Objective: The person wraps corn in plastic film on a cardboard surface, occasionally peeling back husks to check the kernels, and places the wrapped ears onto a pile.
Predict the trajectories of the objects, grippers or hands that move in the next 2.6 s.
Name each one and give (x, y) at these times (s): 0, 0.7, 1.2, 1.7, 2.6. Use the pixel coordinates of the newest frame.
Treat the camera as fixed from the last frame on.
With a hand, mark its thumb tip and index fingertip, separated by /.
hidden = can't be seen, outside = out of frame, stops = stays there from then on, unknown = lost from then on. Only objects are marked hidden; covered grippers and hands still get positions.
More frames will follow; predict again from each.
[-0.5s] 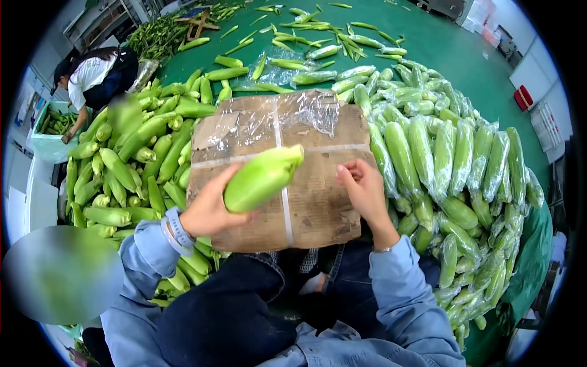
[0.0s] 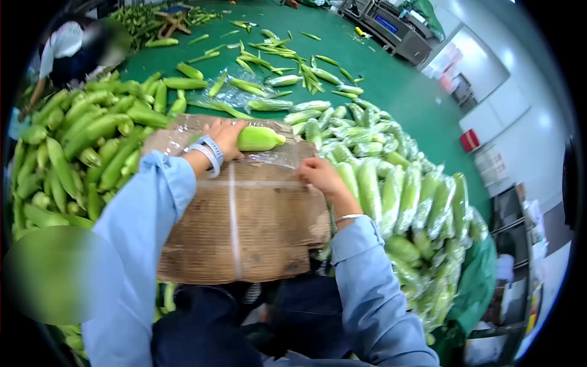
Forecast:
green ear of corn: (252, 139) (225, 142) (226, 168) (241, 267) (240, 166)
clear plastic film: (252, 152) (207, 158) (182, 153) (205, 220) (194, 144)
left hand: (240, 157)/(243, 124) (188, 172)/(177, 152) (151, 199)/(151, 202) (237, 286)/(229, 283) (249, 184)/(246, 157)
right hand: (300, 167)/(301, 171) (240, 150)/(240, 126) (243, 181)/(241, 155) (243, 272)/(232, 253) (253, 141)/(257, 138)

